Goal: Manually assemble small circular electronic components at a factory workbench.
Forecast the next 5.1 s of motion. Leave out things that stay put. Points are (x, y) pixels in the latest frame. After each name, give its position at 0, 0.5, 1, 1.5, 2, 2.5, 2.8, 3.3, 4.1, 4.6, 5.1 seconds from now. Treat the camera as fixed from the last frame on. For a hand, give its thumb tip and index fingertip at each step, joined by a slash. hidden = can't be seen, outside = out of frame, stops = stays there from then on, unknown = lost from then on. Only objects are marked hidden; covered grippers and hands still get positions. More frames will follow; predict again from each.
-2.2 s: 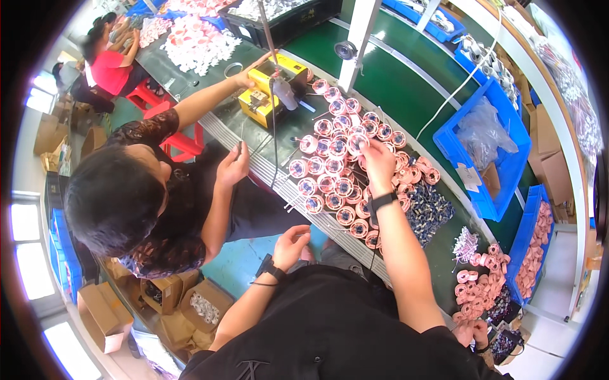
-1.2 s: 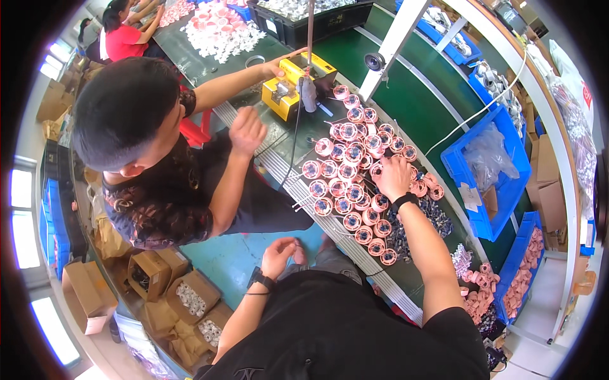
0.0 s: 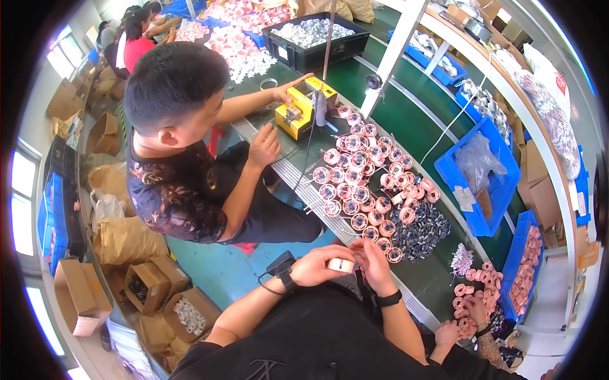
pink round plastic housing: (341, 265) (330, 262) (325, 256) (327, 264) (329, 256) (332, 251) (336, 257) (340, 256) (337, 250) (374, 151) (367, 149)
small dark circuit board: hidden (349, 274) (342, 275) (342, 268) (342, 262) (343, 257) (338, 258) (339, 257) (338, 251) (374, 151) hidden
left hand: (345, 271)/(353, 258) (336, 273)/(339, 257) (318, 235)/(336, 245) (326, 245)/(341, 249) (321, 240)/(335, 239) (320, 235)/(338, 231) (329, 239)/(344, 235) (331, 242)/(347, 235) (337, 251)/(339, 239) (308, 256)/(309, 252) (279, 275)/(278, 269)
right hand: (365, 245)/(354, 243) (353, 265)/(345, 263) (333, 269)/(338, 269) (332, 269)/(337, 268) (339, 266)/(344, 258) (346, 260)/(347, 254) (342, 259)/(343, 253) (341, 258)/(346, 246) (346, 250)/(348, 240) (379, 149)/(381, 150) (372, 153)/(376, 153)

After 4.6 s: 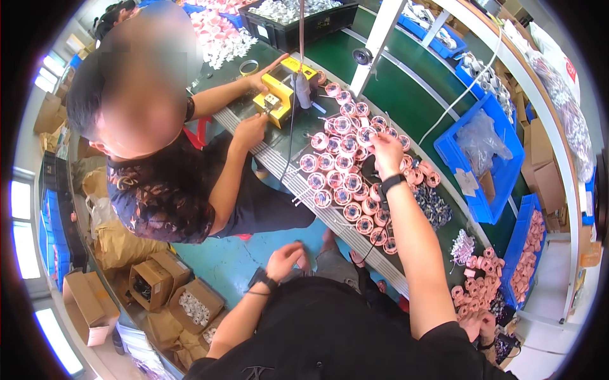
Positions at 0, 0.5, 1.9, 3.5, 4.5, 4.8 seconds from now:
left hand: (300, 250)/(301, 246) (273, 270)/(272, 263) (82, 263)/(87, 243) (91, 140)/(93, 143) (88, 96)/(90, 97) (89, 84)/(90, 84)
right hand: (371, 135)/(374, 135) (364, 139)/(368, 139) (60, 247)/(60, 263) (88, 79)/(93, 79) (95, 51)/(96, 51) (101, 44)/(103, 44)

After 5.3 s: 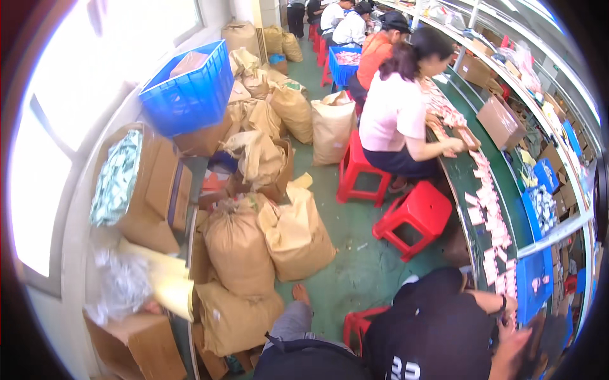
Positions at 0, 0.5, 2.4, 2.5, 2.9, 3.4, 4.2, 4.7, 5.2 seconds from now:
left hand: (256, 347)/(264, 352) (245, 251)/(257, 260) (300, 42)/(304, 46) (296, 45)/(300, 49) (301, 28)/(305, 30) (318, 25)/(321, 26) (306, 10)/(308, 10) (305, 6)/(307, 6) (300, 5)/(301, 5)
right hand: (398, 355)/(401, 354) (377, 249)/(379, 250) unknown

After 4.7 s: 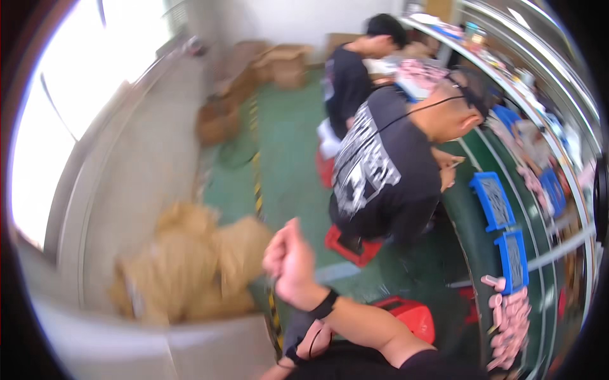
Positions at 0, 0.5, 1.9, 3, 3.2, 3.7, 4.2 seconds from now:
left hand: (339, 324)/(347, 319) (260, 140)/(265, 140) (333, 55)/(334, 57) (395, 44)/(395, 45) (405, 44)/(404, 46) (420, 51)/(419, 52) (431, 57)/(429, 58)
right hand: (296, 220)/(284, 244) (275, 83)/(266, 88) (330, 43)/(331, 48) (391, 49)/(391, 51) (397, 53)/(398, 55) (417, 53)/(417, 55) (427, 60)/(427, 62)

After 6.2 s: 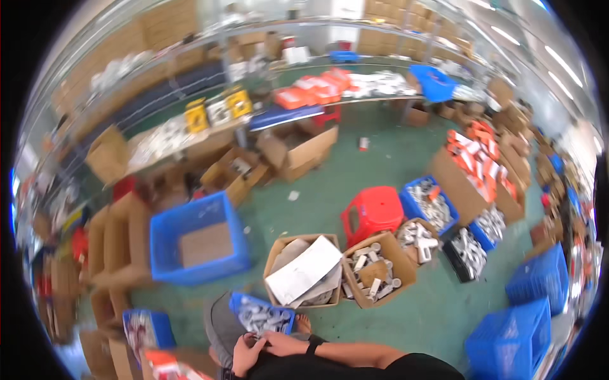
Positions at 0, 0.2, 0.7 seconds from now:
left hand: (264, 339)/(257, 336) (245, 320)/(244, 313) (185, 304)/(196, 301)
right hand: (264, 348)/(262, 342) (243, 328)/(243, 323) (170, 293)/(177, 299)

